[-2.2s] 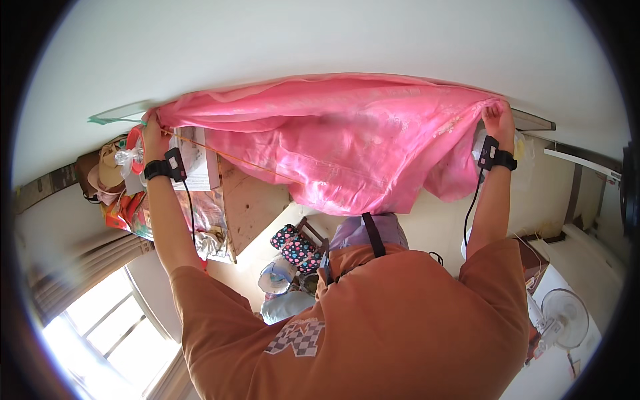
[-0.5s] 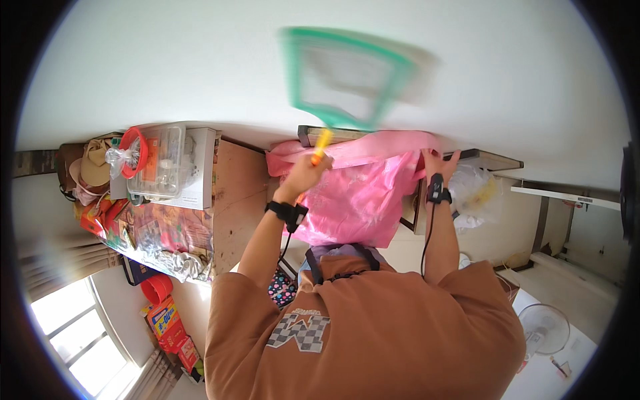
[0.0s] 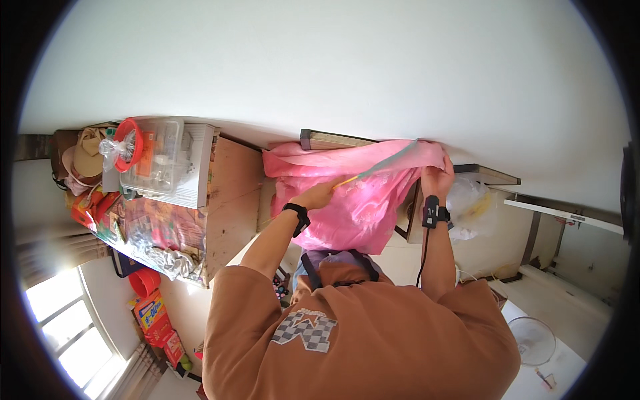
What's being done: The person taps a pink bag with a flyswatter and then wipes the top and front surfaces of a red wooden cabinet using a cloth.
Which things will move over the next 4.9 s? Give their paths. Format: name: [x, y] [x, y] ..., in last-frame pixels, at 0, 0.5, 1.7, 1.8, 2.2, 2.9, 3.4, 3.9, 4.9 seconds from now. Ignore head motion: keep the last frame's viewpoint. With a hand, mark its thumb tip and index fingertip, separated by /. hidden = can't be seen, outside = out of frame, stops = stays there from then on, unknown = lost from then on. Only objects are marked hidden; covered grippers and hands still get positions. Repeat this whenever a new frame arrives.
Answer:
pink satin cloth: [345, 195] [354, 187] [340, 191] [334, 187] [338, 188] [338, 184] [343, 189] stops
green flyswatter with orange handle: [345, 182] [329, 159] [335, 167] [329, 158] [325, 148] [301, 143] [306, 147] [302, 149] [294, 140]
left hand: [335, 188]/[345, 173] [314, 162]/[322, 152] [319, 156]/[316, 145] [310, 145]/[306, 128] [312, 143]/[301, 123] [314, 137]/[308, 128] [318, 138]/[312, 130] [313, 139]/[307, 133] [308, 141]/[305, 128]
right hand: [448, 151]/[443, 141] [468, 158]/[461, 155] [467, 157]/[462, 150] [459, 155]/[450, 148] [414, 155]/[418, 152] [410, 138]/[409, 136] [413, 140]/[413, 139] [411, 137]/[410, 135] [399, 142]/[403, 136]

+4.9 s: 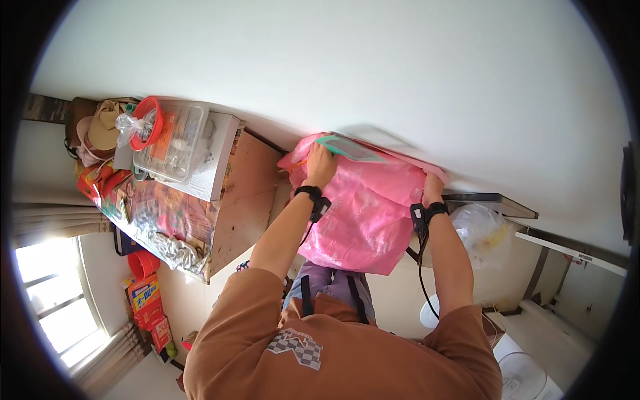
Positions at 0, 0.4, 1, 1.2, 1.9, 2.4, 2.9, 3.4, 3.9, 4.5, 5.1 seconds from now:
pink satin cloth: [362, 205] [359, 206] [345, 216] [345, 216] [345, 216] [345, 216] [345, 216] [345, 216] [345, 216] [345, 216] [342, 221]
green flyswatter with orange handle: [322, 146] [315, 143] [365, 229] [397, 269] [507, 333] [503, 255] [473, 128] [543, 188] [559, 201] [546, 188] [476, 137]
left hand: [336, 149]/[334, 136] [317, 140]/[325, 124] [379, 231]/[384, 223] [419, 285]/[427, 276] [423, 352]/[447, 357] [312, 263]/[320, 258] [274, 258]/[278, 253] [277, 254]/[279, 249] [277, 255]/[278, 252] [282, 251]/[284, 247] [280, 250]/[282, 246]
right hand: [427, 163]/[431, 158] [455, 173]/[453, 169] [375, 252]/[381, 226] [382, 263]/[391, 235] [482, 298]/[483, 288] [462, 225]/[457, 216] [425, 126]/[423, 131] [521, 166]/[506, 173] [547, 177]/[529, 178] [522, 166]/[507, 172] [429, 135]/[430, 139]

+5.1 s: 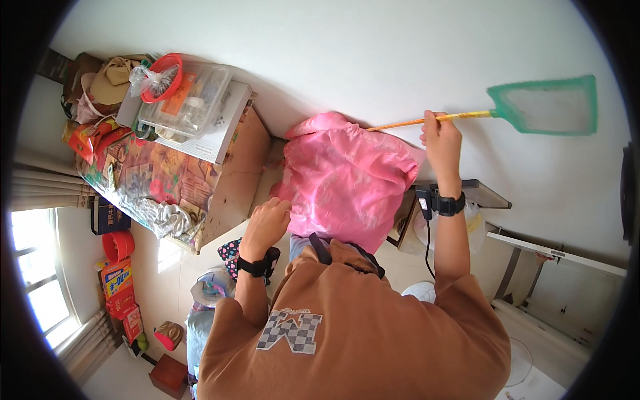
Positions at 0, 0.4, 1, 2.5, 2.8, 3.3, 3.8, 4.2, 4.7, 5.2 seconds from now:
green flyswatter with orange handle: [462, 115] [429, 107] [414, 129] [427, 147] [511, 159] [506, 264] [495, 261] [494, 252] [463, 191] [482, 243]
left hand: [286, 210]/[288, 207] [284, 217]/[286, 212] [308, 186]/[308, 177] [260, 192]/[265, 190] [292, 179]/[297, 177] [316, 194]/[319, 195] [281, 201]/[284, 201] [281, 212]/[283, 212] [269, 227]/[270, 226] [276, 230]/[278, 230]
right hand: [428, 110]/[426, 116] [399, 109]/[398, 122] [394, 128]/[392, 135] [417, 143]/[417, 148] [494, 147]/[487, 151] [511, 256]/[503, 252] [495, 244]/[486, 240] [490, 234]/[483, 230] [452, 176]/[445, 176] [480, 226]/[468, 222]

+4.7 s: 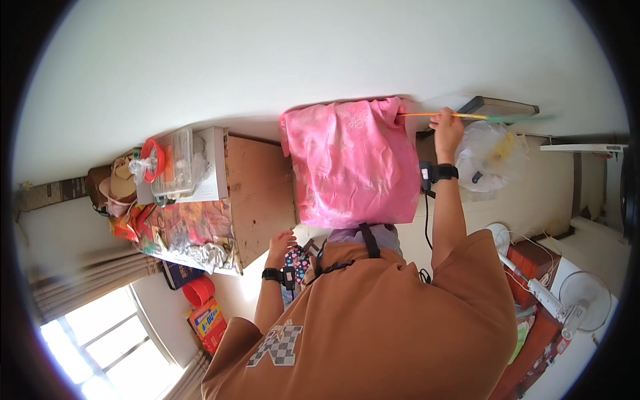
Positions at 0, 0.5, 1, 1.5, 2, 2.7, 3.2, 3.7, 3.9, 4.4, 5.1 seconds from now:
green flyswatter with orange handle: [465, 116] [510, 169] [488, 120] [416, 112] [487, 172] [478, 254] [470, 251] [430, 242] [450, 253] [504, 237] [515, 241]
left hand: [289, 233]/[292, 231] [298, 233]/[302, 231] [299, 251]/[301, 244] [294, 276]/[295, 272] [303, 272]/[303, 267] [299, 281]/[301, 278] [311, 296]/[312, 293] [323, 314]/[324, 311] [334, 319]/[335, 315] [325, 302]/[325, 296] [382, 100]/[378, 102]
right hand: [442, 105]/[438, 108] [498, 151]/[484, 151] [475, 110]/[465, 113] [398, 110]/[397, 115] [476, 160]/[471, 161] [480, 244]/[476, 239] [465, 237]/[459, 236] [418, 237]/[415, 238] [438, 245]/[435, 248] [498, 226]/[491, 222] [525, 249]/[523, 238]

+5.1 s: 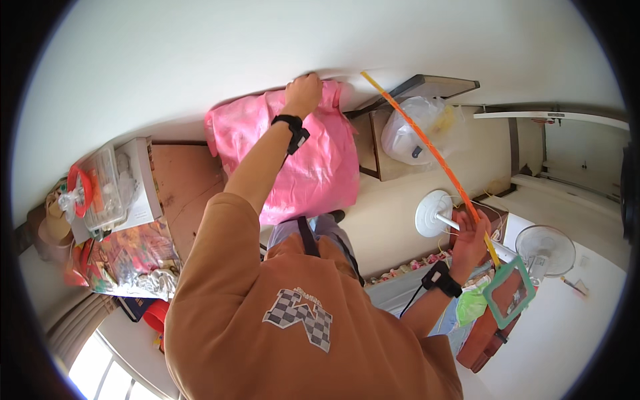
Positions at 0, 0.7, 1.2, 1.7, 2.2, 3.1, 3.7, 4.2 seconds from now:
green flyswatter with orange handle: [474, 214] [478, 203] [473, 199] [475, 206] [475, 204] [467, 203] [468, 181] [436, 13]
left hand: [317, 84]/[313, 86] [314, 84]/[316, 82] [316, 82]/[316, 83] [314, 82]/[316, 82] [314, 81]/[317, 81] [317, 82]/[318, 82] [318, 91]/[318, 83] [318, 98]/[317, 86]
right hand: [485, 220]/[481, 210] [478, 205]/[475, 191] [488, 217]/[482, 205] [482, 216]/[478, 204] [484, 216]/[480, 205] [466, 209]/[466, 199] [454, 170]/[452, 157] [391, 22]/[392, 21]

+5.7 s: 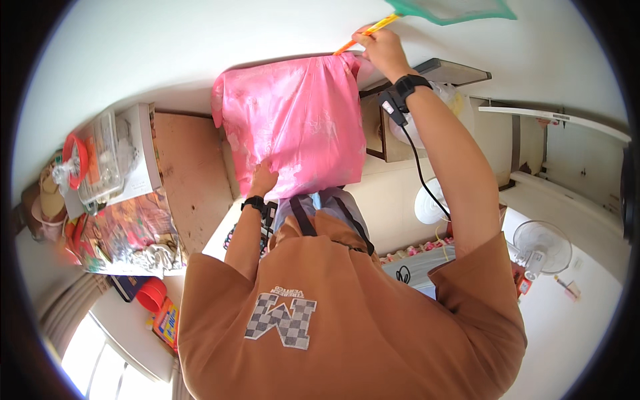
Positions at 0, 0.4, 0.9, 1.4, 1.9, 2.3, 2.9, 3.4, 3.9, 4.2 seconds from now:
pink satin cloth: [295, 125] [307, 123] [301, 126] [293, 122] [300, 109] [321, 112] [399, 126] [399, 126] [365, 102] [359, 97]
green flyswatter with orange handle: [380, 25] [395, 16] [413, 5] [349, 39] [440, 36] [462, 15] [324, 97] [215, 145] [165, 227] [136, 236]
left hand: [275, 170]/[271, 157] [276, 174]/[269, 159] [274, 171]/[271, 161] [273, 174]/[272, 166] [268, 161]/[268, 157] [285, 131]/[286, 124] [270, 154]/[266, 148] [214, 213]/[212, 212] [228, 260]/[231, 260] [222, 256]/[225, 253]
right hand: [357, 32]/[358, 33] [386, 14]/[386, 14] [395, 10]/[395, 10] [339, 46]/[345, 47] [404, 32]/[401, 31] outside [360, 116]/[350, 119] [336, 92]/[332, 93] [352, 57]/[350, 59] [355, 53]/[352, 56]

